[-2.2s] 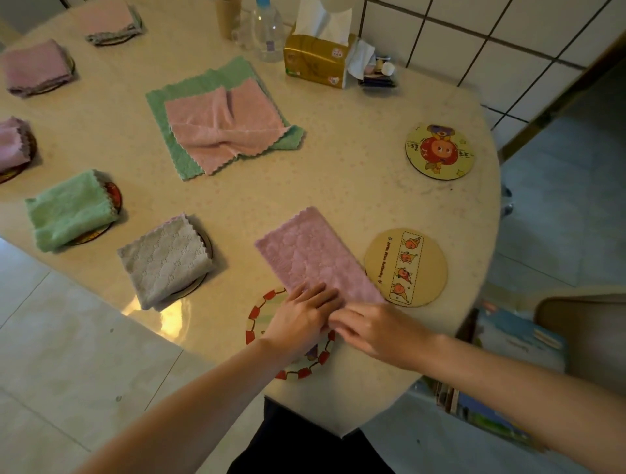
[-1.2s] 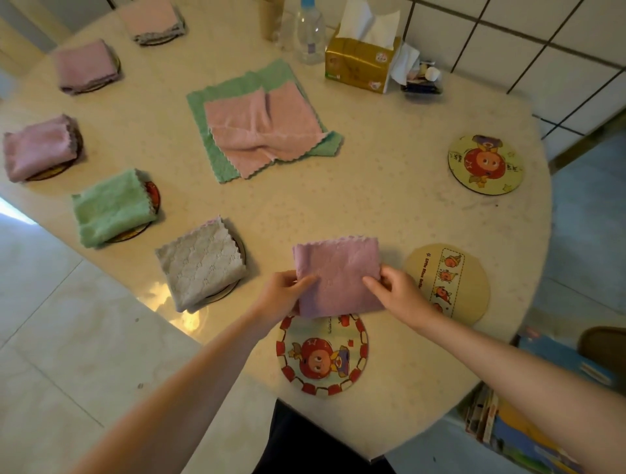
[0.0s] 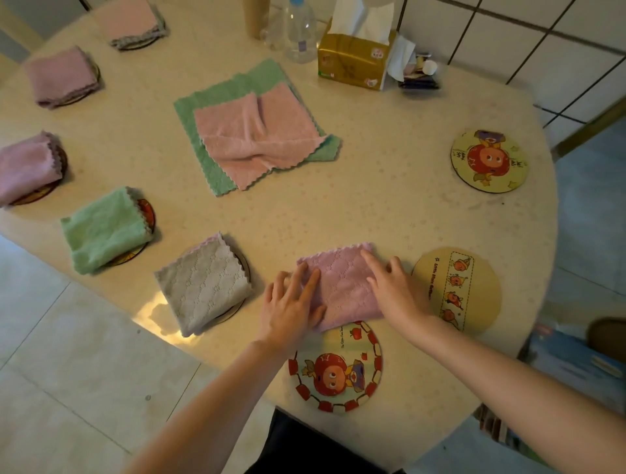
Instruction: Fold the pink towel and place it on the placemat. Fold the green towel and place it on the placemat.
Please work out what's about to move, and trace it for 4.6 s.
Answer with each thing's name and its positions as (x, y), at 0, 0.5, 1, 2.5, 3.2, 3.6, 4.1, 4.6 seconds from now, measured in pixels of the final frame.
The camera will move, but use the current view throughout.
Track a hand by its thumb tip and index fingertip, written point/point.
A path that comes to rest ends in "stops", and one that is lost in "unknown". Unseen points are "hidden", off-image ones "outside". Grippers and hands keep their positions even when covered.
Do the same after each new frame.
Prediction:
lilac-pink towel: (340, 285) (347, 283) (336, 332) (336, 353) stops
green and pink two-sided towel: (258, 133) (258, 133) (258, 133) (258, 133) (256, 129) (256, 129) (248, 104) (340, 131)
left hand: (323, 307)/(312, 277) (322, 283)/(299, 269) (319, 343)/(314, 341) (271, 255)/(272, 240) (265, 172)/(256, 155) (247, 187)/(247, 181) (224, 138)/(223, 137) (265, 135)/(260, 133)
right hand: (369, 278)/(366, 245) (371, 269)/(375, 270) (372, 318)/(364, 315) (343, 214)/(336, 206) (318, 139)/(316, 143) (314, 145)/(313, 143) (283, 74)/(287, 73) (417, 95)/(414, 88)

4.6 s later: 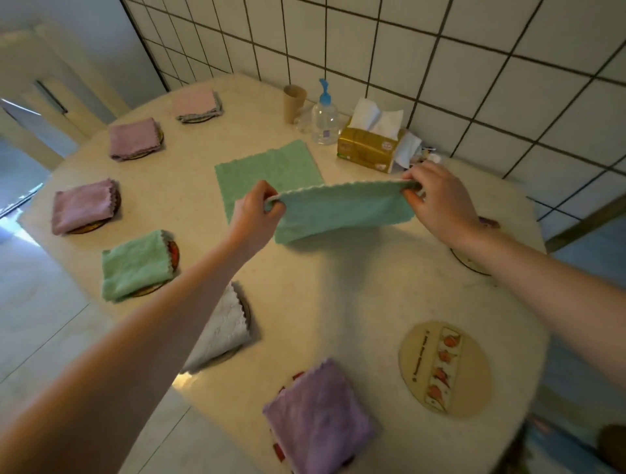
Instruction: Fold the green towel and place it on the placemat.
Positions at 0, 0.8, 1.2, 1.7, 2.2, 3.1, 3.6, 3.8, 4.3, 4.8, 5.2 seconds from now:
green and pink two-sided towel: (342, 208) (399, 342) (378, 321) (376, 317) (375, 310) (365, 267) (363, 269) (363, 270) (362, 270) (379, 307) (372, 332)
left hand: (280, 206)/(276, 204) (332, 368)/(332, 372) (315, 325)/(316, 327) (310, 312)/(304, 315) (311, 295)/(307, 294) (315, 284)/(300, 276) (351, 314)/(350, 282) (372, 323)/(366, 289) (371, 318)/(366, 288) (395, 363)/(393, 333) (360, 378)/(376, 348)
right hand: (406, 189)/(404, 183) (472, 343)/(482, 345) (430, 281)/(431, 276) (422, 282)/(417, 266) (411, 277)/(416, 273) (422, 269)/(430, 259) (424, 296)/(406, 276) (438, 307)/(401, 291) (427, 299)/(407, 289) (419, 345)/(403, 331) (434, 334)/(389, 333)

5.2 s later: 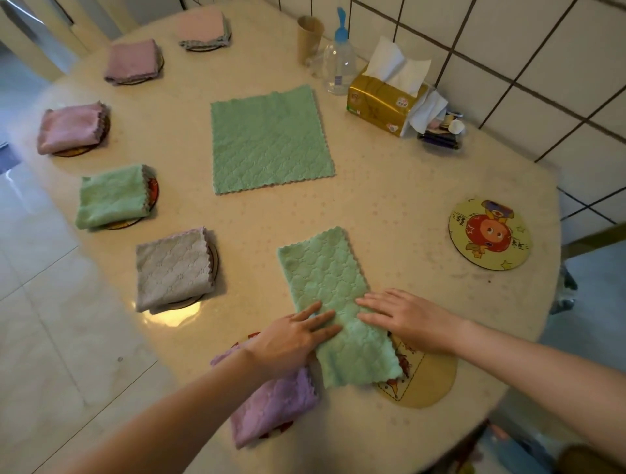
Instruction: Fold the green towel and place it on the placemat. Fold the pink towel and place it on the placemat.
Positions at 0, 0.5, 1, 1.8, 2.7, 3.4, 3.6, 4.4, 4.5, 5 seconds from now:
green and pink two-sided towel: (337, 305) (324, 272) (322, 277) (326, 279) (351, 276) (404, 348) (406, 349) (426, 368) stops
left hand: (315, 349)/(340, 322) (299, 269)/(305, 281) (295, 276)/(274, 260) (290, 263)/(276, 239) (325, 282)/(316, 275) (384, 386)/(374, 387) (372, 381)/(367, 377) (218, 198)/(230, 183) (217, 198)/(232, 183) (212, 197)/(218, 186)
right hand: (405, 319)/(357, 309) (344, 256)/(340, 258) (338, 250)/(342, 246) (348, 261)/(358, 264) (383, 288)/(381, 276) (433, 333)/(437, 312) (438, 319)/(438, 299) (325, 179)/(319, 175) (325, 182)/(312, 169) (322, 177)/(313, 167)

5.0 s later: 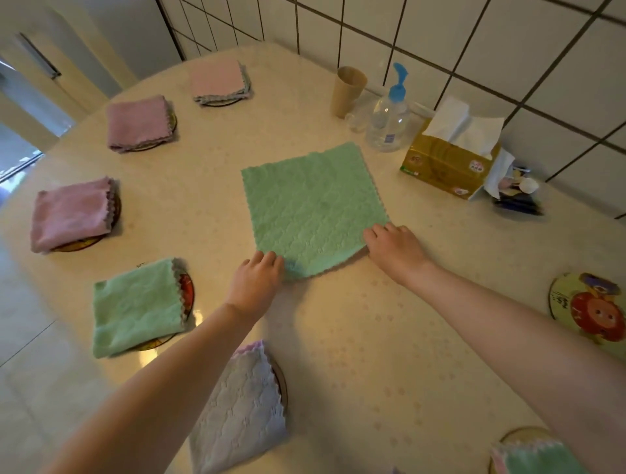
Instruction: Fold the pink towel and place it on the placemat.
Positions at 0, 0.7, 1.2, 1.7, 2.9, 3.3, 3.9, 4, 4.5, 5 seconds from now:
green and pink two-sided towel: (314, 209) (393, 305) (414, 374) (395, 338) (397, 337) (396, 337) (416, 355) (418, 360) (406, 387) (387, 377)
left hand: (261, 293)/(268, 280) (311, 383)/(321, 375) (330, 419)/(326, 426) (318, 317)/(324, 325) (386, 421)/(384, 370) (354, 424)/(346, 372) (401, 414)/(405, 365) (401, 414)/(401, 366) (423, 467)/(410, 424) (383, 429)/(380, 422)
right hand: (390, 257)/(379, 247) (492, 373)/(468, 365) (530, 438)/(526, 435) (473, 305)/(472, 301) (479, 404)/(442, 370) (497, 408)/(452, 372) (505, 419)/(473, 420) (483, 443)/(457, 444) (469, 438)/(432, 405) (450, 437)/(419, 399)

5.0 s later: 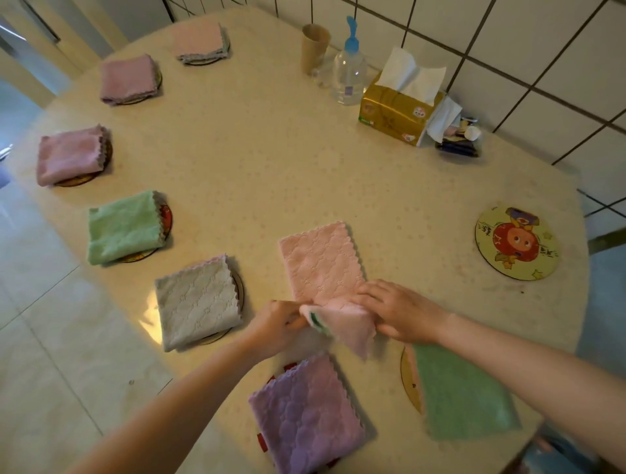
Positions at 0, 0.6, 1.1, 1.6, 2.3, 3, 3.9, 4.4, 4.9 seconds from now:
green and pink two-sided towel: (327, 283) (323, 259) (325, 260) (326, 262) (342, 271) (527, 254) (514, 238) (512, 237) (507, 234)
left hand: (314, 314)/(316, 315) (296, 258)/(298, 257) (306, 275)/(300, 243) (303, 266)/(289, 234) (326, 268)/(311, 261) (507, 274)/(498, 273) (445, 308)/(439, 297) (441, 387)/(421, 377) (455, 379)/(439, 376)
right hand: (372, 326)/(349, 298) (348, 241)/(345, 241) (347, 232)/(352, 236) (353, 246)/(373, 246) (368, 274)/(371, 275) (563, 227)/(565, 224) (562, 245)/(567, 239) (549, 238)/(551, 244) (534, 233)/(534, 229)

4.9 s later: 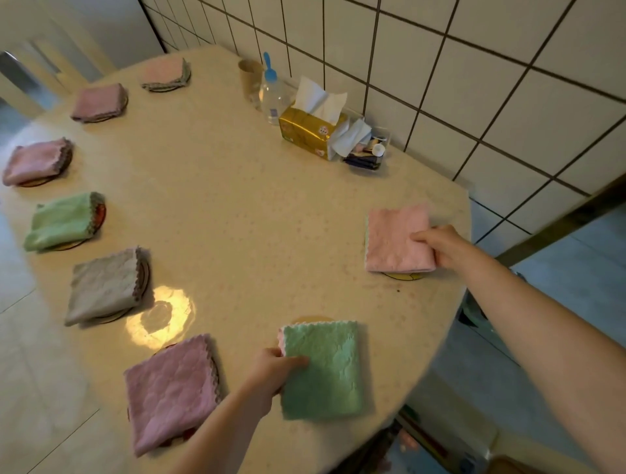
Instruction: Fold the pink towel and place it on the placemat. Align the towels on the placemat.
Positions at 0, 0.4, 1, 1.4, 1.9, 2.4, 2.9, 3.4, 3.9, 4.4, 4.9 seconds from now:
lilac-pink towel: (171, 393) (171, 393) (171, 393) (171, 393) (171, 393) (171, 391) (170, 391) (158, 397) (152, 397) (170, 391) (168, 394)
green and pink two-sided towel: (321, 369) (315, 360) (315, 366) (313, 367) (303, 366) stops
grey towel: (104, 285) (104, 285) (104, 285) (104, 285) (104, 285) (104, 285) (110, 280) (112, 290) (121, 283) (119, 281) (114, 281)
left hand: (309, 362)/(301, 361) (307, 373)/(304, 355) (300, 383)/(295, 376) (279, 389)/(264, 382) (150, 335)/(150, 324) (60, 314)/(62, 315) (92, 288)/(84, 297) (81, 298)/(99, 282) (94, 275)/(106, 264) (92, 268)/(105, 256) (62, 267)/(72, 249)
right hand: (409, 236)/(419, 234) (411, 249)/(408, 244) (420, 265)/(420, 257) (418, 274)/(426, 276) (265, 320)/(261, 319) (181, 365)/(214, 357) (172, 367)/(209, 364) (157, 385)/(187, 378) (154, 408)/(163, 388) (173, 404)/(189, 387) (201, 356)/(218, 342)

